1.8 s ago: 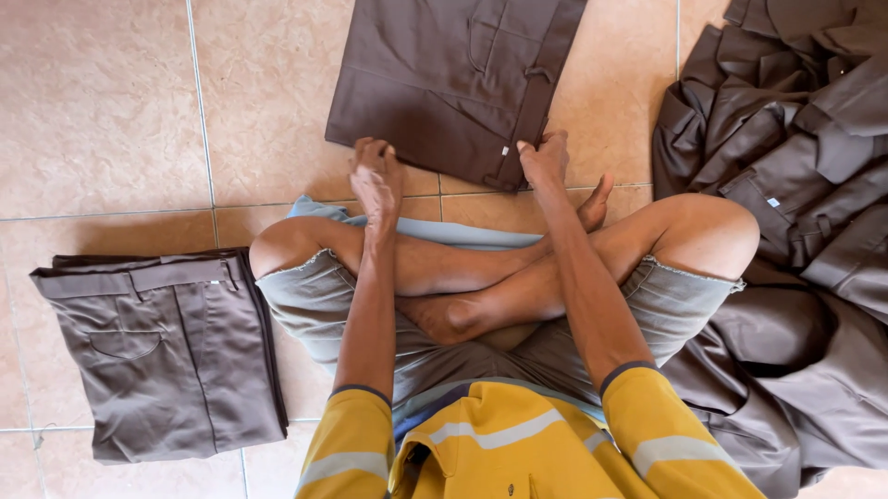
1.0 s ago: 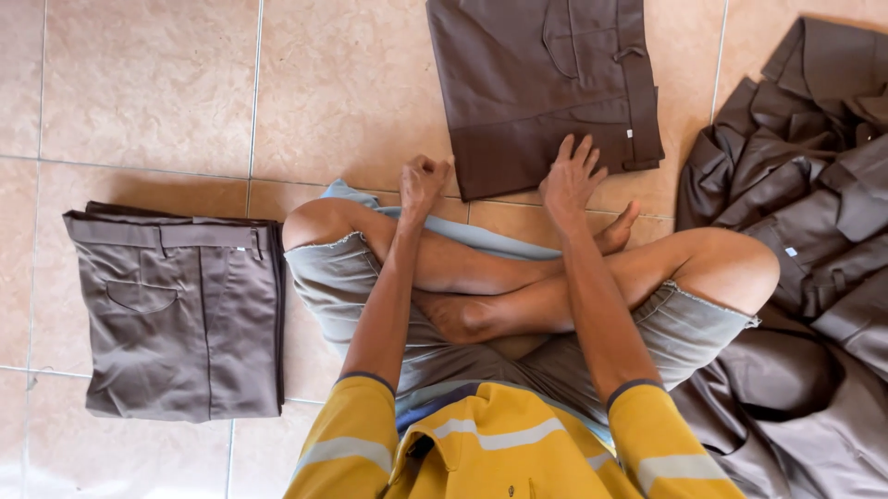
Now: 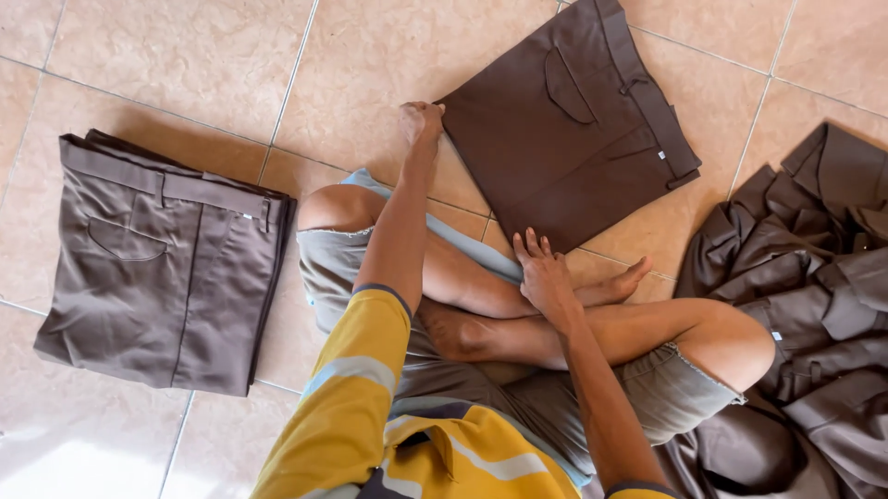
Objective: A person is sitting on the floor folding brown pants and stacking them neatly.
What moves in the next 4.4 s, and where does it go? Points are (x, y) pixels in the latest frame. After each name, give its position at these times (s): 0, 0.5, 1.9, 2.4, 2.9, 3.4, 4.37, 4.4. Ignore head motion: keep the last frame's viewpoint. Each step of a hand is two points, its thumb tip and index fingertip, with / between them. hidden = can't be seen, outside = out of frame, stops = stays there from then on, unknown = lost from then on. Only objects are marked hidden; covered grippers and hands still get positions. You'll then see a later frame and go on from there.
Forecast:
folded brown pants: (569, 128) (574, 141) (531, 134) (531, 134) (531, 134) (536, 135) (547, 141) (547, 141)
left hand: (440, 107)/(439, 112) (578, 164)/(539, 135) (519, 195)/(513, 135) (496, 168)/(471, 113) (478, 210)/(454, 144) (484, 198)/(462, 132) (487, 152)/(465, 118) (493, 156)/(473, 119)
right hand: (529, 279)/(517, 238) (563, 232)/(553, 237) (583, 200)/(625, 188) (548, 198)/(588, 177) (546, 196)/(587, 178) (594, 201)/(608, 210) (586, 182)/(625, 166) (580, 182)/(618, 163)

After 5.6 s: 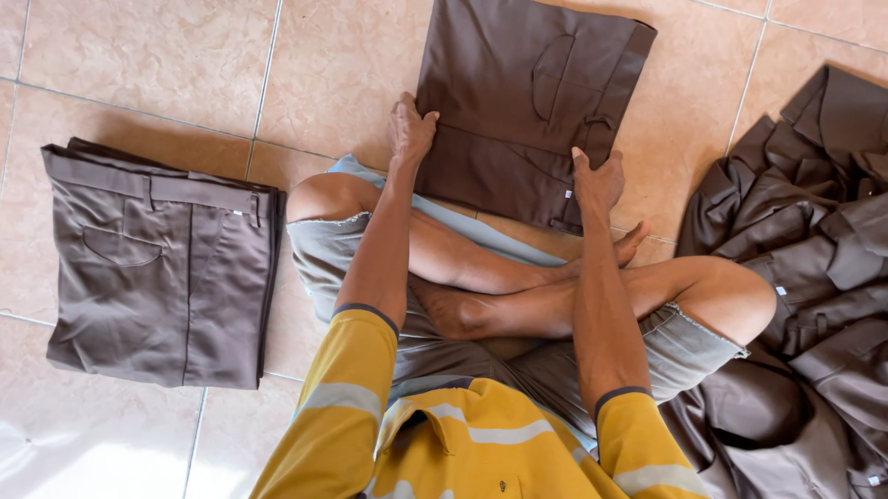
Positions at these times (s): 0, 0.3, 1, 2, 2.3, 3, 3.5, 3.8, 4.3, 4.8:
folded brown pants: (527, 111) (521, 110) (86, 226) (56, 319) (81, 286) (184, 315) stops
left hand: (436, 113)/(414, 100) (432, 110)/(419, 90) (68, 246)/(56, 264) (179, 358)/(136, 364) (174, 355)/(122, 372) (454, 153)/(402, 91) (866, 296)/outside outside outside (866, 283)/outside
right hand: (574, 150)/(606, 155) (586, 135)/(606, 139) (279, 87)/(309, 80) (199, 219)/(167, 197) (217, 212)/(188, 169) (585, 152)/(638, 120) (854, 320)/outside (853, 364)/outside (813, 366)/(821, 382) (868, 414)/outside

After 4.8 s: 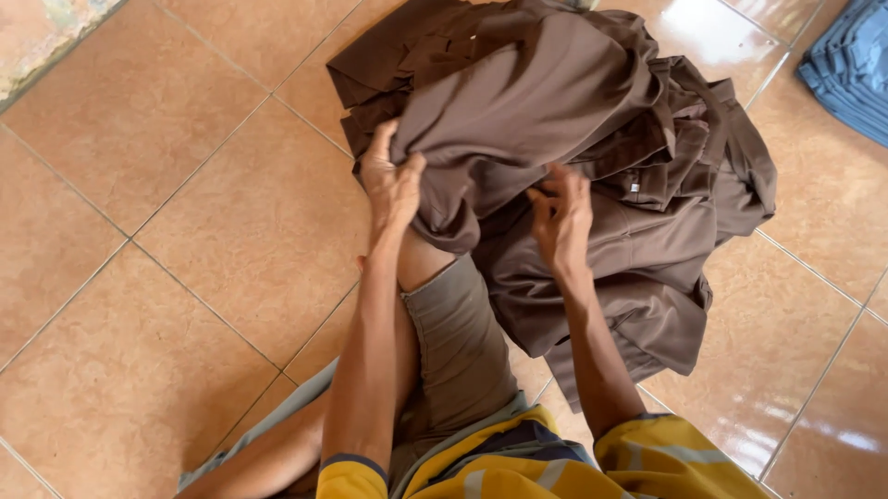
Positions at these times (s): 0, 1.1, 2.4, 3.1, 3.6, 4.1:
brown pants with red label: (520, 118) (252, 313) (37, 418) (212, 343) (234, 347) (213, 352)
left hand: (419, 157)/(409, 121) (165, 378)/(121, 376) (102, 424)/(19, 386) (185, 385)/(128, 413) (376, 342)/(363, 335) (196, 398)/(168, 378)
right hand: (534, 191)/(551, 164) (300, 411)/(264, 381) (170, 400)/(170, 418) (270, 358)/(275, 330) (281, 324)/(293, 266) (247, 311)/(219, 313)

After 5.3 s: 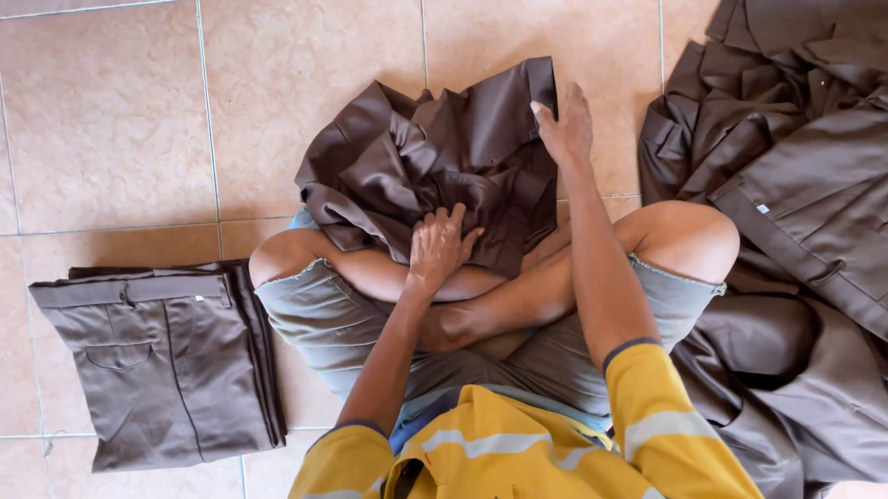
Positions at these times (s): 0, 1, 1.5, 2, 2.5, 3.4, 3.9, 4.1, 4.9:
brown pants with red label: (437, 166) (422, 174) (387, 184) (400, 183) (394, 186) (394, 153) (400, 145) (410, 154) (411, 170)
left hand: (479, 229)/(458, 216) (479, 230)/(452, 208) (459, 231)/(453, 165) (474, 224)/(467, 171) (474, 216)/(475, 183) (281, 74)/(296, 98) (306, 62)/(315, 82) (429, 89)/(448, 81) (540, 176)/(547, 145)
right hand: (537, 103)/(575, 82) (507, 140)/(520, 106) (481, 223)/(465, 216) (477, 211)/(467, 199) (480, 206)/(463, 204) (502, 210)/(511, 174) (480, 194)/(488, 189) (518, 176)/(533, 173) (545, 162)/(562, 151)

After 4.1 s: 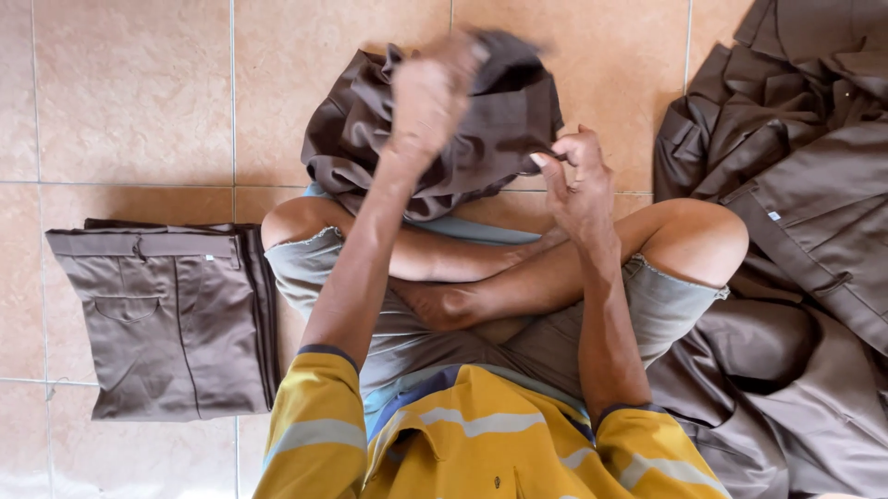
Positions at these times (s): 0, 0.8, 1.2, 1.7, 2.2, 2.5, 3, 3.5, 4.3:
brown pants with red label: (437, 125) (437, 140) (426, 103) (422, 112) (421, 113) (460, 125) (450, 120) (453, 134) (461, 121)
left hand: (462, 60)/(481, 55) (565, 154)/(574, 125) (351, 24)/(331, 11) (327, 50)/(322, 67) (221, 44)/(224, 64) (292, 137)/(287, 145) (278, 140)/(279, 146) (279, 143)/(279, 145) (308, 131)/(248, 143)
right hand: (542, 155)/(557, 154) (570, 143)/(588, 133) (448, 223)/(463, 167) (520, 142)/(538, 103) (584, 119)/(583, 121) (540, 154)/(559, 147) (511, 180)/(507, 169) (521, 192)/(495, 183) (547, 163)/(532, 158)

